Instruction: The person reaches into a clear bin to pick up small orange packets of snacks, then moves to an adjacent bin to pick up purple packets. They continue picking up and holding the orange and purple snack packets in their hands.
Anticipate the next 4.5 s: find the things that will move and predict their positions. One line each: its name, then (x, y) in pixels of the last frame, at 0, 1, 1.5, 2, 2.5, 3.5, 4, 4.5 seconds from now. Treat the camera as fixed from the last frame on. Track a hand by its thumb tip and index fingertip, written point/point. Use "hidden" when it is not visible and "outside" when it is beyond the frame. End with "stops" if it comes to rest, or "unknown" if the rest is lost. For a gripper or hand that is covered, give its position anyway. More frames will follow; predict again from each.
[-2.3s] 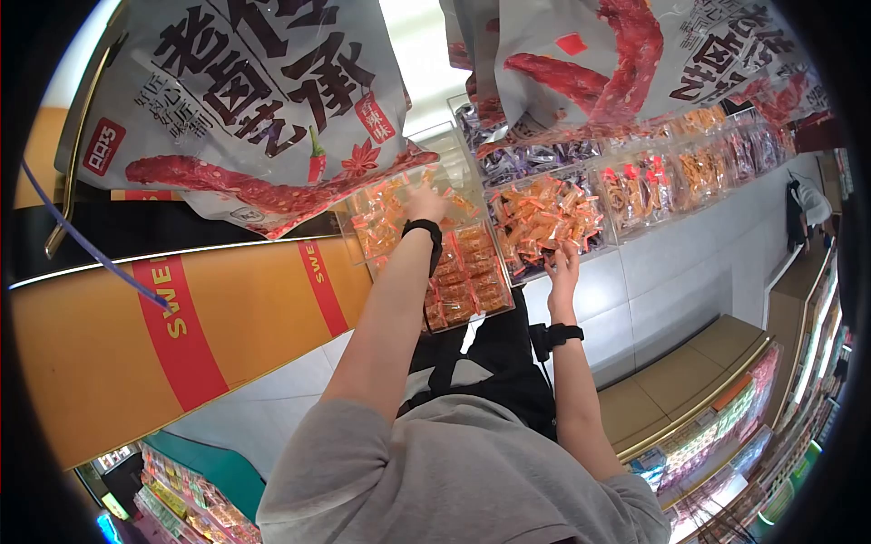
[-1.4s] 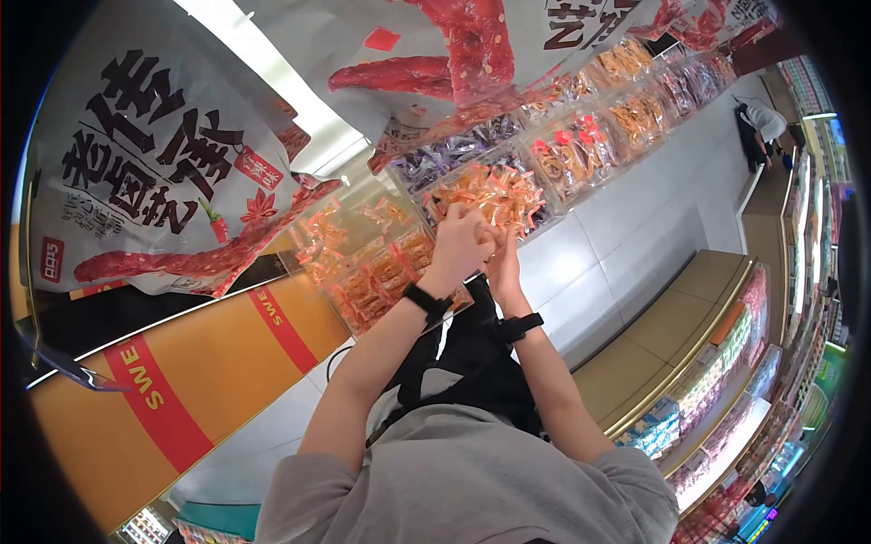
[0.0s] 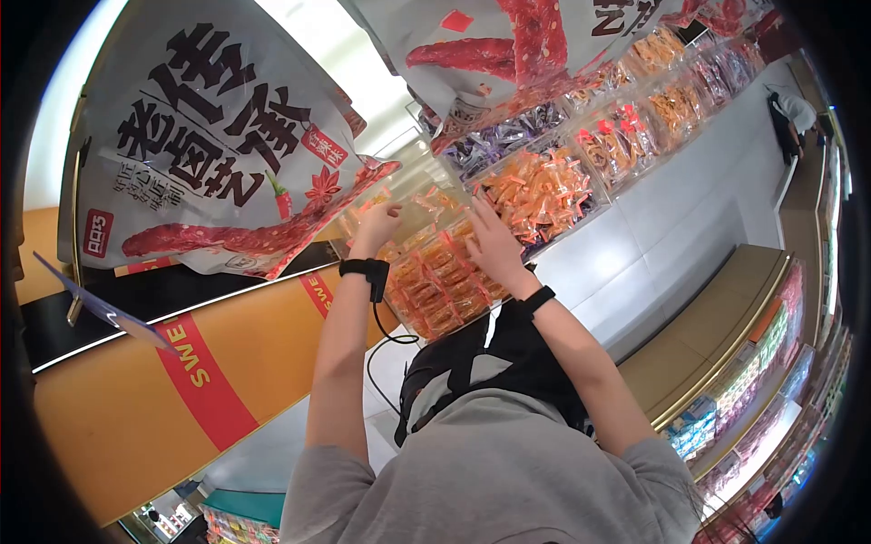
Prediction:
small orange snack packet: (435, 203) (445, 189) (419, 165) (411, 165) stops
left hand: (400, 219)/(398, 206) (451, 203)/(438, 200) (424, 174)/(413, 174) (408, 180)/(401, 171) (408, 168)/(406, 161) (390, 192)/(386, 187) (408, 181)/(406, 175) (407, 194)/(406, 177)
right hand: (473, 238)/(472, 209) (472, 251)/(460, 216) (513, 240)/(512, 220) (511, 257)/(508, 240) (509, 257)/(506, 243) unknown

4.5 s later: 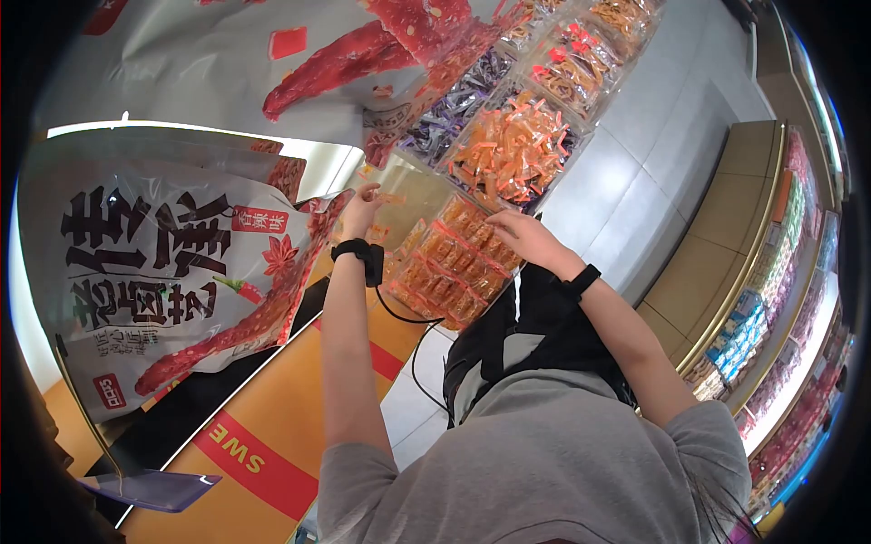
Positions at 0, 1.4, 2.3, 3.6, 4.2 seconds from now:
small orange snack packet: (386, 199) (370, 167) (400, 205) (382, 181) (384, 178)
left hand: (382, 201)/(375, 184) (375, 175)/(363, 166) (404, 211)/(398, 206) (366, 239)/(360, 221) (406, 207)/(399, 200)

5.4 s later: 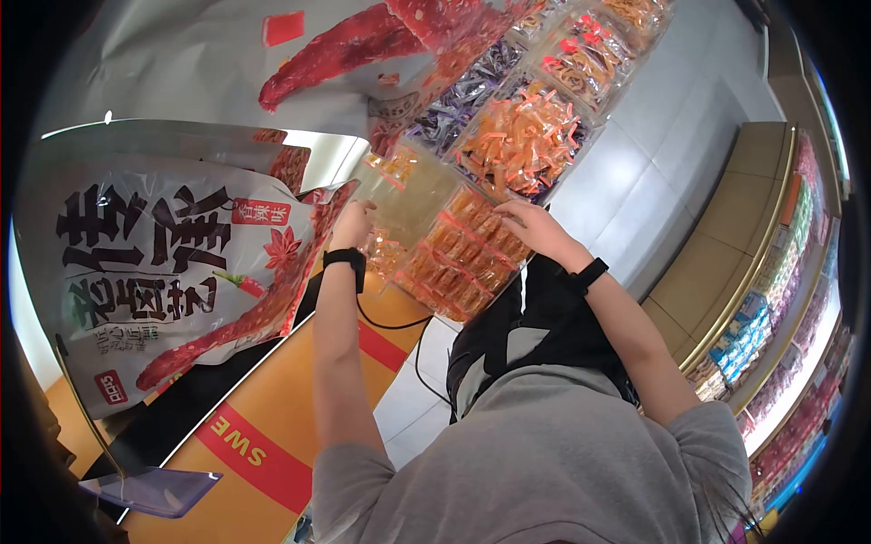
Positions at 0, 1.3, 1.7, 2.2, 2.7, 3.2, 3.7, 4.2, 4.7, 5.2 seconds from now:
small orange snack packet: (372, 214) (442, 185) (416, 168) (407, 159) (410, 172) (410, 172) (410, 172) (410, 172) (410, 172) hidden
small orange snack packet: hidden hidden hidden hidden (385, 250) (389, 248) (400, 241) (366, 219) (379, 207) (414, 172)
left hand: (371, 224)/(370, 207) (438, 201)/(433, 189) (426, 184)/(422, 181) (418, 177)/(416, 171) (376, 250)/(375, 238) (391, 265)/(385, 258) (395, 241)/(398, 235) (374, 219)/(376, 217) (383, 222)/(388, 217) (430, 191)/(418, 184)

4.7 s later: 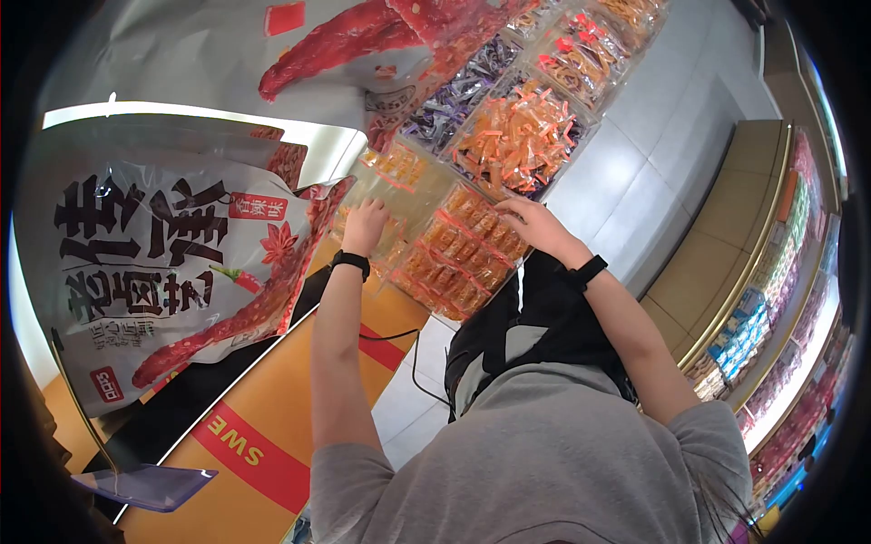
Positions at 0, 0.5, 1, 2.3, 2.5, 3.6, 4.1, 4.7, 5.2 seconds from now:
small orange snack packet: (376, 205) (410, 170) (414, 167) (413, 175) stops
small orange snack packet: hidden hidden hidden (388, 228) (391, 231) (392, 214) (433, 180) (427, 173) (426, 185)
left hand: (380, 220)/(385, 216) (426, 189)/(415, 183) (428, 186)/(416, 172) (375, 239)/(387, 228) (370, 247)/(385, 235) (399, 226)/(388, 225) (436, 190)/(429, 185) (430, 182)/(421, 175) (414, 213)/(428, 208)

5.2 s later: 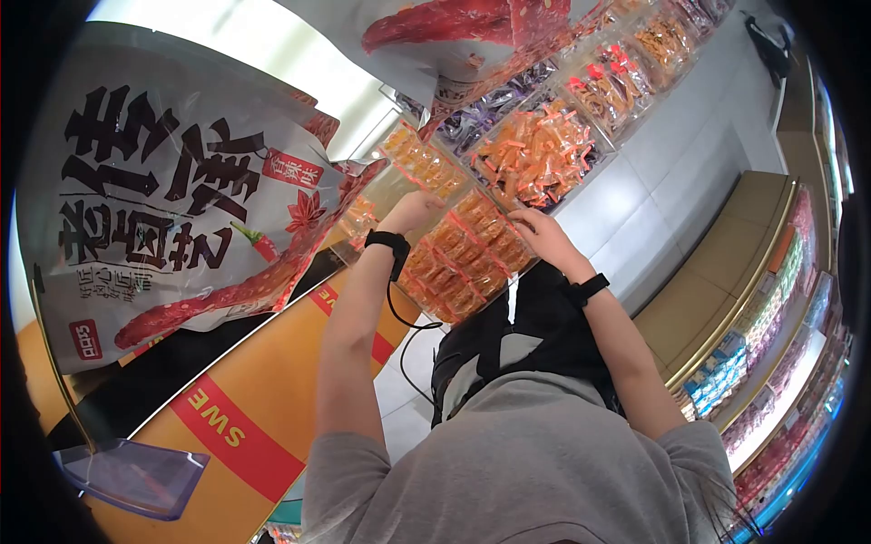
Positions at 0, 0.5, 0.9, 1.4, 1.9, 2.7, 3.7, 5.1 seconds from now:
small orange snack packet: (361, 215) (361, 215) (361, 215) (368, 201) (375, 189) hidden hidden (363, 221)
left hand: (426, 209)/(440, 206) (413, 206)/(427, 196) (409, 203)/(422, 196) (376, 201)/(371, 200) (376, 193)/(369, 187) (369, 199)/(369, 189) (375, 195)/(376, 186) (358, 214)/(348, 213)

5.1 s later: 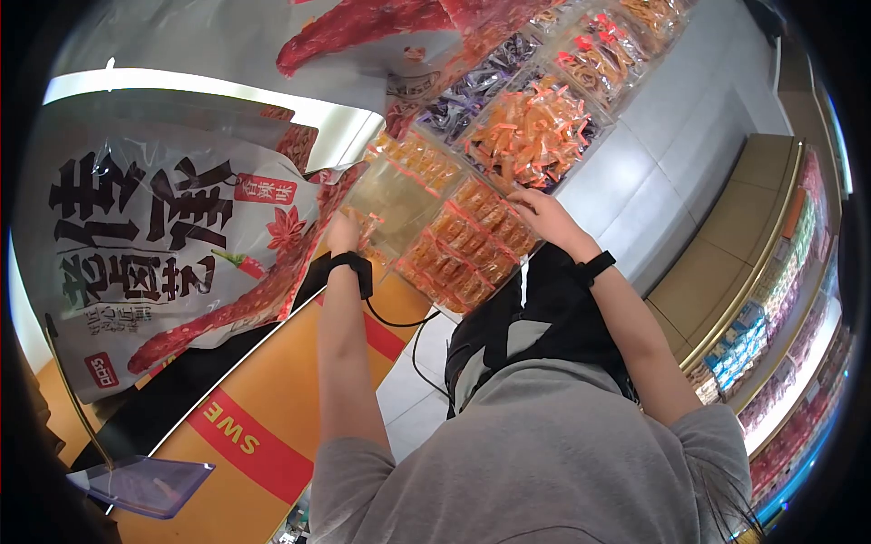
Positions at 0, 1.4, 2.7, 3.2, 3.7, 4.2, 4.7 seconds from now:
small orange snack packet: (362, 220) (371, 150) (380, 144) stops
small orange snack packet: hidden hidden (373, 202) (372, 194) (377, 201) (373, 191) (373, 162)
left hand: (357, 214)/(347, 214) (365, 170)/(365, 162) (369, 194)/(376, 188) (383, 199)/(371, 190) (372, 208)/(371, 198) (376, 201)/(372, 191) (380, 176)/(370, 168)

